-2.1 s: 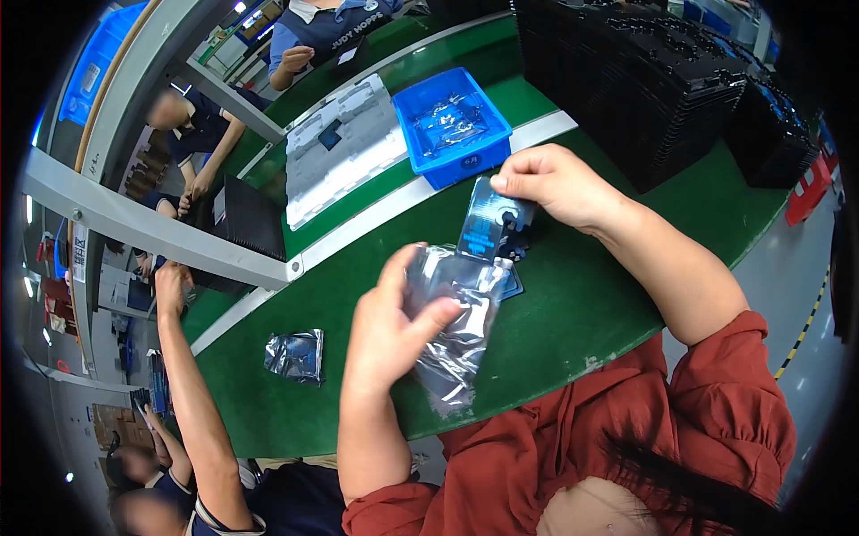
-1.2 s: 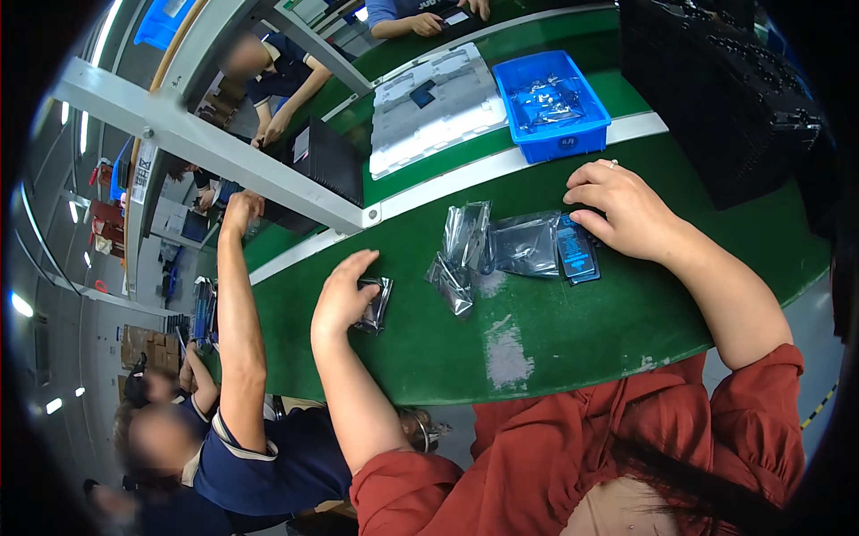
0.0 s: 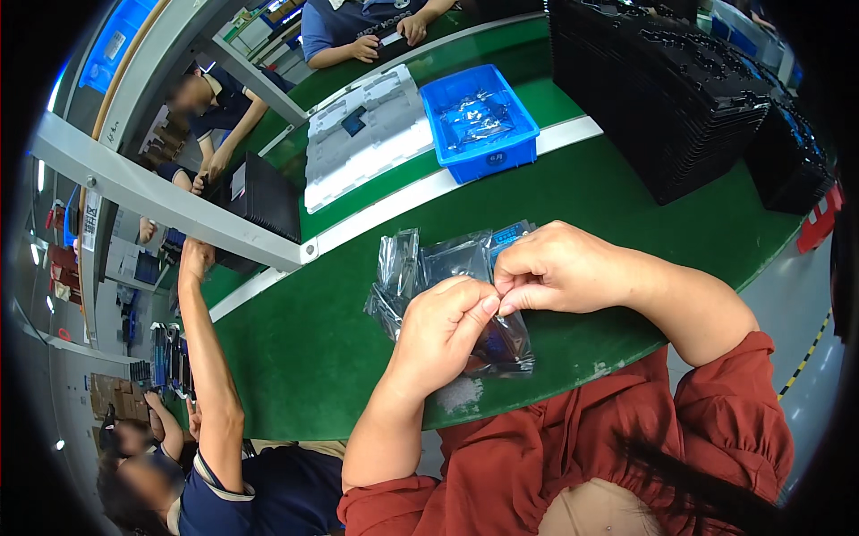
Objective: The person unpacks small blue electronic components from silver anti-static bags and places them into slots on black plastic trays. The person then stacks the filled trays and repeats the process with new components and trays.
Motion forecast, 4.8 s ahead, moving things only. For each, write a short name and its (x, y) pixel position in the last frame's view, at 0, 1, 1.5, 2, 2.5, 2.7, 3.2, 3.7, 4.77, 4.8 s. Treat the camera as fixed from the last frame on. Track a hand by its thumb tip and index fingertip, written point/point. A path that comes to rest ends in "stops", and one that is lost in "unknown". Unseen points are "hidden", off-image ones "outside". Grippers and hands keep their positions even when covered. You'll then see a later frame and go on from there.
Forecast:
silver anti-static bag: (497, 340) (474, 363) (489, 363) (465, 367) (447, 329) (464, 324) (464, 316) (473, 312) (474, 293) (474, 292)
left hand: (496, 304)/(493, 300) (492, 292)/(494, 306) (507, 301)/(506, 313) (490, 280)/(497, 300) (433, 254)/(449, 266) (451, 267)/(454, 269) (436, 267)/(448, 270) (442, 267)/(453, 269) (454, 271)/(449, 265) (452, 270)/(447, 265)
right hand: (504, 310)/(518, 291) (506, 319)/(531, 303) (511, 329)/(533, 310) (513, 373)/(554, 362) (498, 213)/(492, 216) (487, 284)/(478, 276) (494, 294)/(480, 287) (484, 298)/(479, 293) (498, 262)/(485, 251) (501, 264)/(487, 253)

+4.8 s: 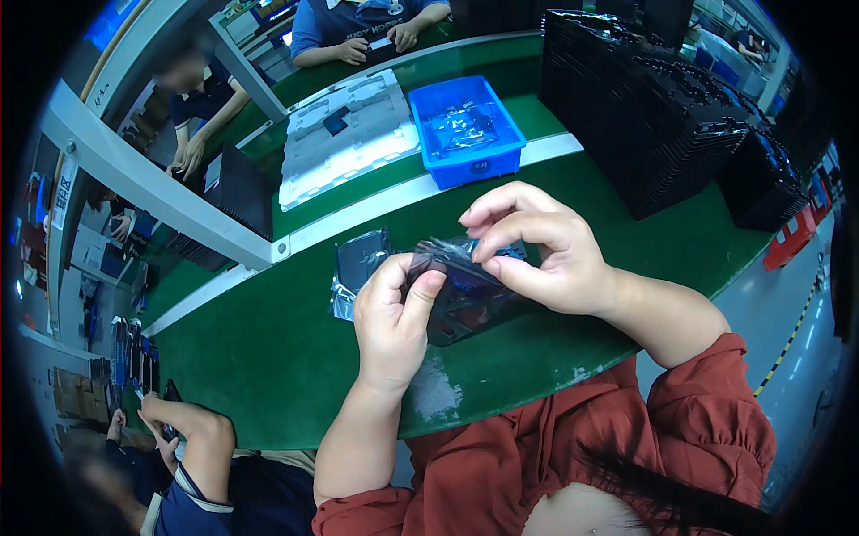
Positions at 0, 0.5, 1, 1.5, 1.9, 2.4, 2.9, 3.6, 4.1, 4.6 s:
blue electronic component: hidden hidden hidden hidden (479, 245) (492, 258) (494, 273) stops
silver anti-static bag: (466, 292) (471, 284) (471, 280) (473, 279) (481, 280) (358, 282) (443, 297) (389, 275) stops
silver anti-static bag: hidden hidden hidden hidden hidden (206, 341) (206, 341) (206, 341) (261, 309) (358, 259)
left hand: (439, 271)/(432, 267) (432, 268)/(425, 264) (436, 268)/(426, 263) (448, 274)/(435, 263) (432, 265)/(434, 248) (320, 257)/(327, 244) (431, 289)/(409, 240) (279, 253)/(282, 226) (219, 325)/(221, 324) (294, 241)/(295, 225)
right hand: (491, 265)/(479, 254) (493, 262)/(477, 257) (490, 265)/(479, 256) (481, 283)/(477, 263) (493, 245)/(493, 239) (484, 240)/(482, 229) (494, 305)/(461, 236) (519, 310)/(478, 242) (509, 300)/(478, 249) (491, 275)/(474, 235)

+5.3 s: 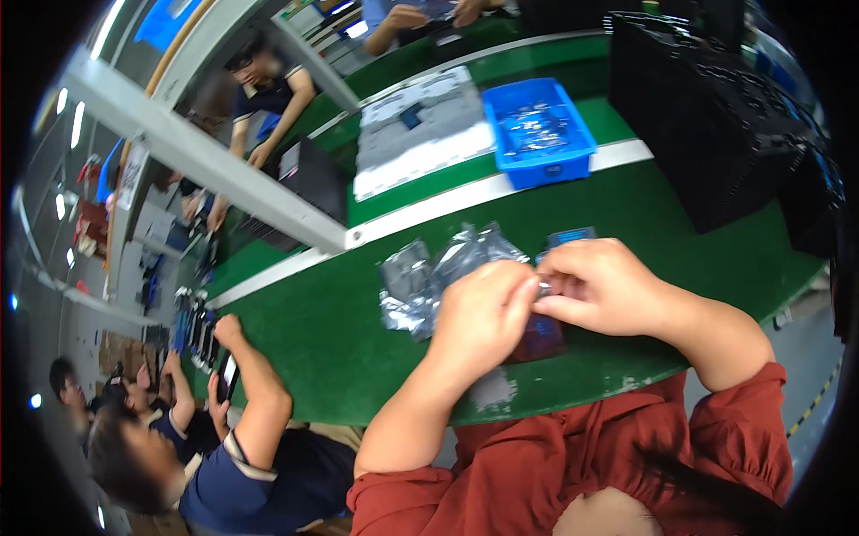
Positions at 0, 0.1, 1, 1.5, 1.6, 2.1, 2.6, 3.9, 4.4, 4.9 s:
blue electronic component: hidden hidden hidden hidden hidden hidden hidden (549, 288) (573, 201) (574, 259)
silver anti-static bag: (534, 332) (533, 344) (495, 336) (515, 317) (519, 315) (550, 290) (546, 333) (537, 299) (498, 274) (438, 268)
left hand: (533, 282)/(529, 281) (542, 296)/(536, 293) (482, 257)/(491, 273) (487, 256)/(497, 261) (486, 258)/(497, 257) (548, 303)/(541, 243) (550, 307)/(526, 292) (577, 318)/(534, 229) (463, 259)/(464, 238) (414, 250)/(389, 225)
right hand: (544, 303)/(553, 289) (550, 310)/(558, 297) (561, 379)/(572, 366) (525, 255)/(518, 244) (524, 297)/(531, 295) (544, 246)/(539, 268) (544, 277)/(541, 291) (569, 288)/(570, 284) (591, 159)/(592, 182) (573, 206)/(584, 202)

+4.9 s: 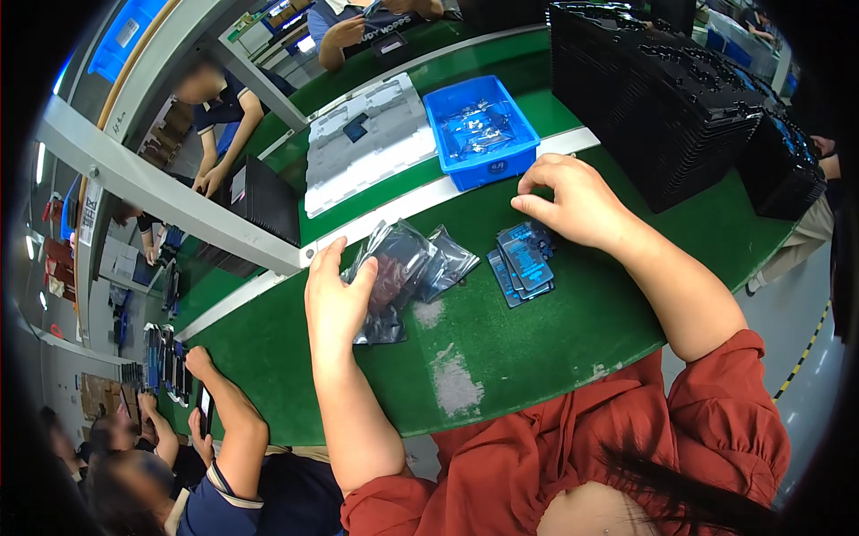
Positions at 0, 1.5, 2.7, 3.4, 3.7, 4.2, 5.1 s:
blue electronic component: (356, 127) (358, 127) (514, 274) (667, 82) (700, 52) (721, 46) (607, 16)
silver anti-static bag: (389, 279) (398, 254) (380, 276) (387, 262) (387, 266) (382, 272) (386, 275)
left hand: (365, 263)/(338, 241) (363, 151)/(349, 119) (486, 281)/(456, 220) (398, 257)/(380, 221) (395, 255)/(379, 220) (374, 252)/(362, 224) (371, 254)/(362, 231)
right hand: (520, 201)/(531, 196) (537, 326)/(541, 319) (530, 294)/(494, 232) (660, 122)/(598, 24) (713, 92)/(650, 21) (736, 88)/(682, 26) (624, 18)/outside

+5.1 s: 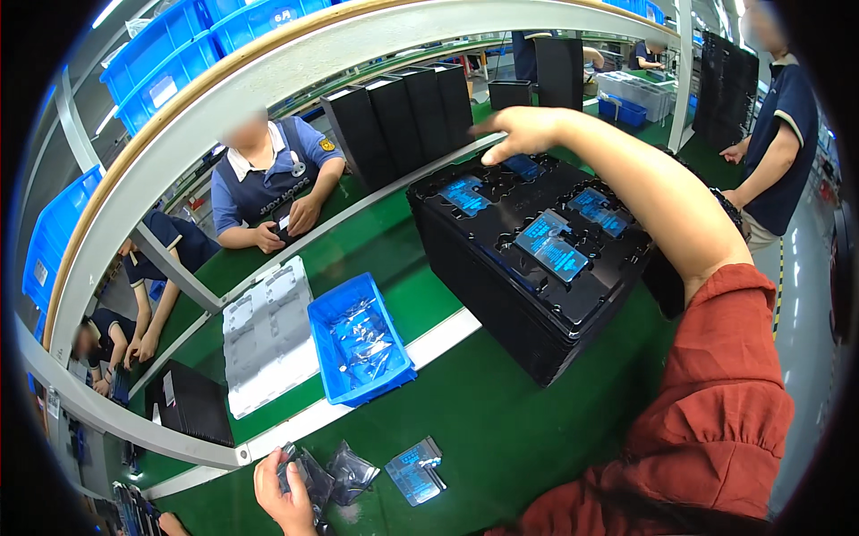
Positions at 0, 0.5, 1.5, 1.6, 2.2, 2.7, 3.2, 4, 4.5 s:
blue electronic component: (552, 245) (552, 245) (552, 245) (552, 245) (622, 191) (678, 205) (667, 194) hidden hidden
blue electronic component: (599, 210) (599, 210) (599, 210) (599, 210) (665, 169) (710, 191) (700, 188) hidden hidden
blue electronic component: (523, 166) (523, 166) (523, 166) (523, 166) (601, 126) (661, 154) (654, 151) hidden hidden
blue electronic component: (464, 196) (464, 196) (464, 196) (464, 196) (558, 148) (628, 161) (622, 154) hidden hidden
silver anti-static bag: (309, 478) (308, 481) (292, 493) (290, 494) (289, 482) (293, 476) (296, 487) (292, 489) (289, 496)
black plastic tray: (530, 225) (530, 225) (523, 205) (522, 203) (608, 162) (667, 182) (659, 176) (681, 191) (681, 191)
left hand: (289, 469)/(277, 452) (292, 473)/(283, 457) (338, 480)/(331, 466) (333, 480)/(327, 466) (320, 467)/(315, 455) (318, 465)/(314, 453) (314, 473)/(310, 460) (326, 479)/(321, 467) (336, 484)/(330, 471)
right hand: (490, 170)/(478, 134) (520, 234)/(516, 191) (621, 200)/(637, 191) (617, 191)/(622, 196) (691, 166)/(688, 165) (731, 190)/(729, 191) (725, 193)/(726, 194) (631, 253)/(624, 220) (566, 332)/(569, 275)

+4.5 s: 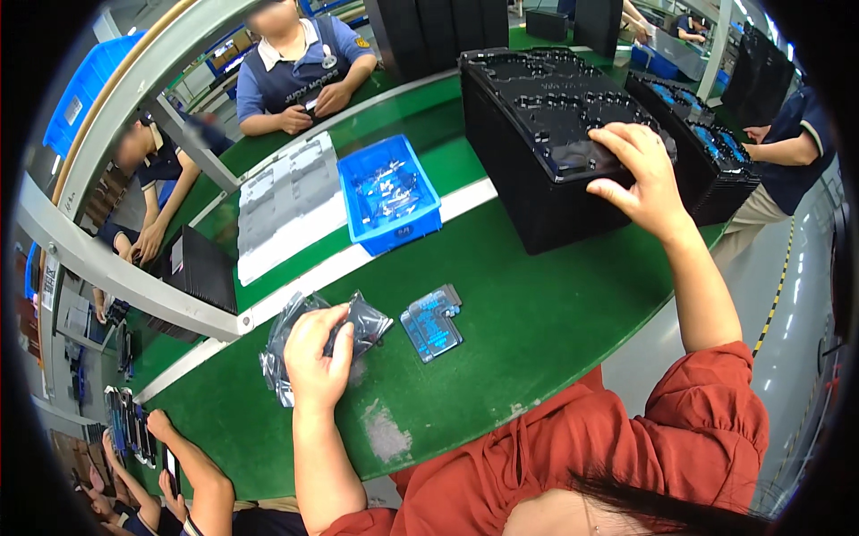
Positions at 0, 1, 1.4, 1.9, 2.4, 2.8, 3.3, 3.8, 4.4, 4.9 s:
blue electronic component: (432, 322) (425, 339) (419, 351) (561, 102) (502, 54) (561, 56) (612, 116) (615, 115) (615, 115) (617, 97)
silver anti-static bag: (293, 342) (286, 343) (285, 339) (292, 330) (280, 294) (290, 290) (280, 291) (291, 298) (302, 301) (298, 300)
black plastic tray: (561, 107) (561, 107) (561, 107) (561, 107) (561, 107) (561, 107) (561, 107) (561, 107) (561, 107) (570, 92)
left hand: (347, 328)/(343, 311) (352, 325)/(348, 309) (344, 325)/(342, 310) (340, 324)/(334, 305) (331, 324)/(324, 307) (301, 325)/(277, 292) (304, 328)/(281, 311) stops
right hand: (593, 185)/(599, 132) (444, 354)/(410, 303) (437, 359)/(397, 309) (583, 133)/(526, 66) (523, 82)/(475, 44) (581, 83)/(529, 44) (634, 145)/(593, 96) (564, 77)/(559, 58) (650, 120)/(651, 118) (642, 95)/(642, 96)

